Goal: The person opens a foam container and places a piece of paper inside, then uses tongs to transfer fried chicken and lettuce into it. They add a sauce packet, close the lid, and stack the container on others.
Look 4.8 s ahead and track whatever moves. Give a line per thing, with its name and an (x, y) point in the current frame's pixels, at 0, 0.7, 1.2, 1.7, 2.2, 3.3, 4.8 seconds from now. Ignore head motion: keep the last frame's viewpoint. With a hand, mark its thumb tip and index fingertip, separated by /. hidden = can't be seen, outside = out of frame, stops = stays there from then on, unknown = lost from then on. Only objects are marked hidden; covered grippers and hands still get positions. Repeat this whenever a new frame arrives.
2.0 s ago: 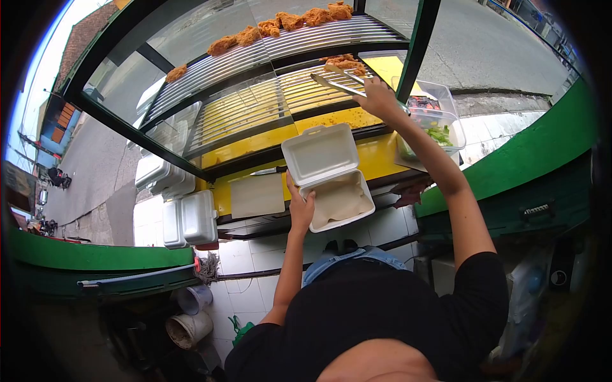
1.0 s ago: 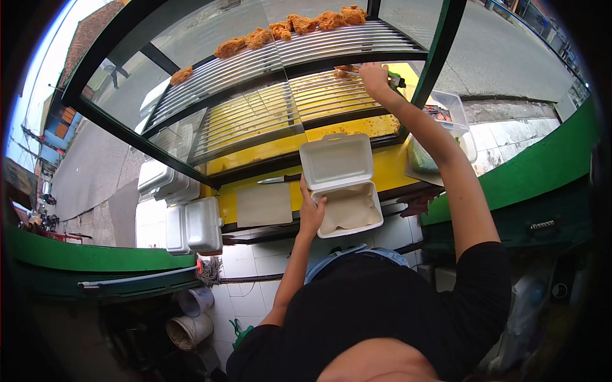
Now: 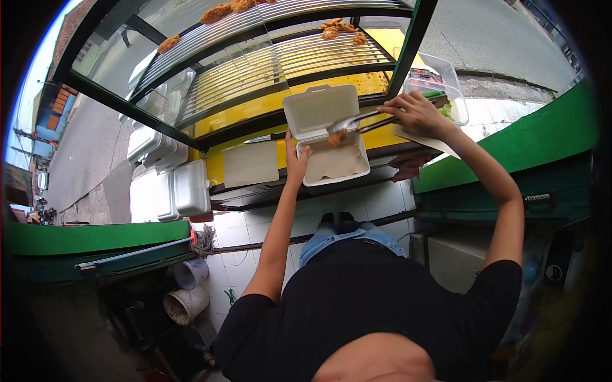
metal tongs with green grips: (375, 117) (363, 117) (375, 143) (364, 138) (360, 136) (367, 133) (471, 103)
fried chicken piece: (337, 138) (320, 157) (322, 154) (320, 157) (321, 165) (318, 160) hidden
right hand: (397, 117)/(381, 107) (381, 114)/(356, 109) (391, 140)/(370, 133) (376, 138)/(356, 130) (374, 136)/(355, 130) (382, 132)/(365, 128) (480, 104)/(475, 99)

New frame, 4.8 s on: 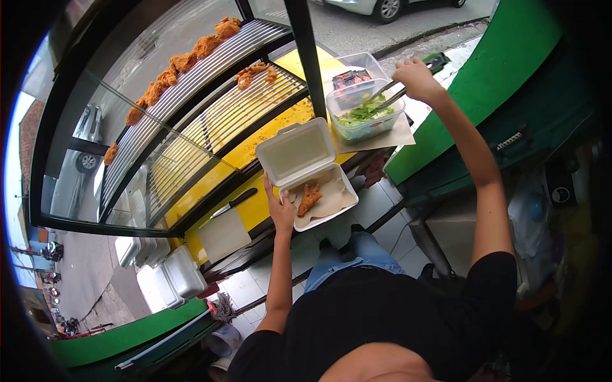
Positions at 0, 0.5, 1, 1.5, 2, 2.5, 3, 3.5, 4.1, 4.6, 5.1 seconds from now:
metal tongs with green grips: (397, 88) (403, 79) (384, 131) (386, 85) (386, 90) (402, 72) (402, 84) (389, 85) (395, 85) (393, 89) (382, 91)
small lettuce leaf: hidden (362, 101) (345, 178) (336, 182) (340, 179) (339, 175) (337, 177) (339, 175) stops
right hand: (406, 84)/(399, 81) (413, 84)/(402, 76) (396, 133)/(378, 127) (399, 93)/(383, 80) (398, 94)/(387, 87) (417, 78)/(404, 64) (420, 88)/(405, 71) (401, 83)/(383, 76) (405, 85)/(393, 79) (408, 95)/(391, 77) (390, 97)/(376, 87)

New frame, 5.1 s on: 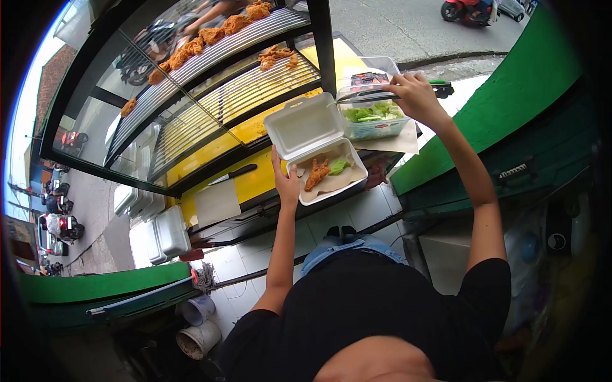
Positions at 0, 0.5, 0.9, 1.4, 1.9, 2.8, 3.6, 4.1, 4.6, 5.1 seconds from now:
metal tongs with green grips: (390, 93) (388, 131) (402, 96) (399, 93) (394, 140) (405, 93) (404, 101) (406, 93) (391, 138) (411, 97)
brown paper liner: (335, 179) (333, 179) (330, 179) (328, 180) (330, 180) (323, 185) stops
green lettuce leaf: hidden hidden hidden (349, 95) (337, 161) (333, 169) (333, 171) (333, 172) hidden hidden
green lettuce leaf: hidden hidden hidden hidden hidden hidden (359, 115) (354, 101) (330, 169) (333, 172)
right hand: (397, 101)/(385, 88) (399, 135)/(380, 123) (414, 106)/(402, 91) (413, 101)/(403, 88) (403, 151)/(387, 138) (418, 103)/(409, 90) (414, 111)/(403, 93) (416, 103)/(406, 88) (399, 147)/(385, 134) (426, 100)/(416, 91)

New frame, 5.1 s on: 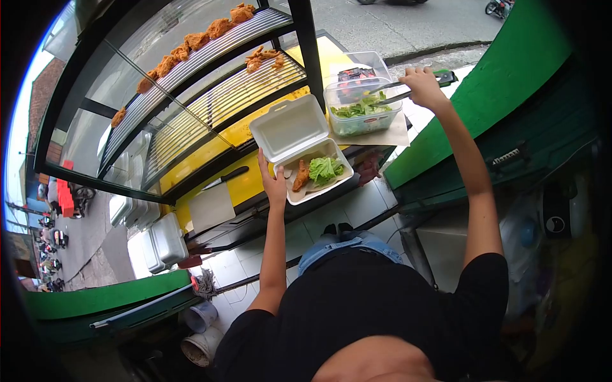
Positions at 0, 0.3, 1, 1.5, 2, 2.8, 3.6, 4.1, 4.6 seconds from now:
metal tongs with green grips: (398, 90) (394, 92) (392, 82) (384, 77) (400, 84) (379, 127) (391, 91) (384, 118) (395, 95)
pale lettuce pieces: hidden hidden hidden hidden (362, 106) (322, 156) stops
right hand: (413, 92)/(403, 83) (403, 92)/(396, 88) (391, 83)/(386, 81) (392, 79)/(373, 79) (408, 82)/(392, 81) (390, 129)/(372, 120) (403, 98)/(390, 88) (392, 126)/(375, 114) (404, 97)/(392, 91)

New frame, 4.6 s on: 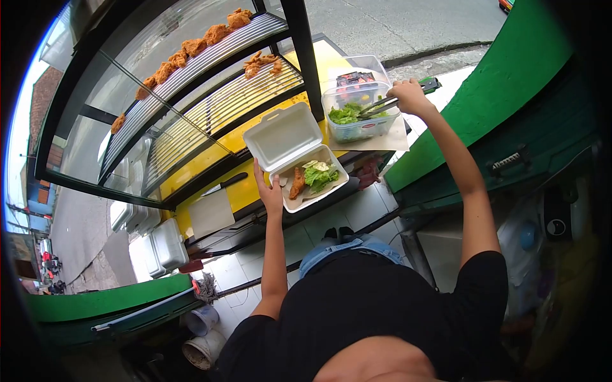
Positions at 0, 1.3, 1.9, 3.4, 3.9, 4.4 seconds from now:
white foam clamshell container: (295, 157) (295, 154) (296, 152) (299, 156) (279, 180) (246, 202)
metal tongs with green grips: (394, 99) (395, 95) (379, 130) (377, 121) (336, 132) (260, 130)
fried chicken piece: (296, 183) (297, 181) (298, 178) (300, 181) (288, 204) (258, 224)
brown paper liner: (312, 195) (312, 192) (315, 190) (320, 193) (308, 212) (275, 232)
green lettuce leaf: (320, 179) (321, 176) (322, 174) (325, 176) (309, 194) (275, 209)
pale lettuce pieces: (318, 166) (317, 165) (317, 163) (322, 162) (304, 180) (269, 198)
left hand: (276, 177)/(256, 158) (277, 174)/(256, 155) (277, 171)/(257, 152) (280, 176)/(259, 157) (268, 204)/(243, 193) (239, 227)/(214, 222)
right hand: (403, 101)/(390, 96) (397, 94)/(394, 94) (388, 133)/(367, 124) (389, 123)/(366, 114) (350, 136)/(344, 123) (264, 133)/(264, 121)

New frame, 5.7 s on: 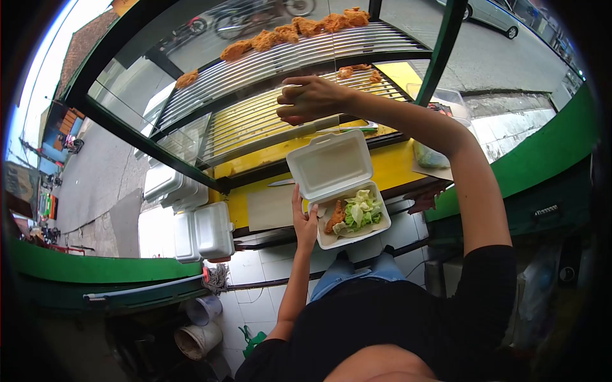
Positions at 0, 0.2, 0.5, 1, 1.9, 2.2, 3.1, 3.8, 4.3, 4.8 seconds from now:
white foam clamshell container: (338, 189) (349, 189) (375, 185) (387, 180) (399, 170) (398, 171) (399, 171) (397, 168) (395, 167) (397, 173)
fried chicken piece: (335, 218) (345, 216) (366, 211) (378, 206) (396, 197) (395, 197) (397, 196) (394, 195) (392, 194) (393, 200)
brown paper liner: (352, 233) (361, 234) (382, 229) (395, 224) (411, 213) (411, 213) (413, 209) (409, 209) (408, 208) (412, 211)
green lettuce leaf: (361, 216) (371, 217) (393, 214) (404, 208) (417, 196) stops
pale lettuce pieces: (361, 202) (372, 203) (395, 200) (406, 194) (417, 184) stops
sliding glass door: (253, 113) (275, 99) (313, 91) (345, 83) (334, 81) stops
black sauce packet: hidden hidden hidden hidden (427, 109) (424, 110) (400, 178) (390, 178) (389, 178) (387, 188)
black sauce packet: hidden hidden hidden hidden hidden hidden hidden (426, 111) (426, 110) (405, 179)
left hand: (316, 206)/(296, 184) (327, 205)/(309, 182) (347, 197)/(333, 170) (363, 192)/(347, 165) (383, 183)/(366, 163) (379, 184)/(367, 165) (378, 187)/(361, 166) (377, 183)/(356, 161) (377, 183)/(356, 160) (378, 189)/(357, 167)
right hand: (286, 116)/(286, 111) (320, 106)/(326, 100) (361, 99)/(366, 91) (392, 92)/(396, 85) (430, 112)/(425, 102) (428, 118)/(426, 109) (411, 167)/(408, 162) (431, 121)/(424, 116) (433, 113)/(431, 108) (415, 173)/(411, 167)

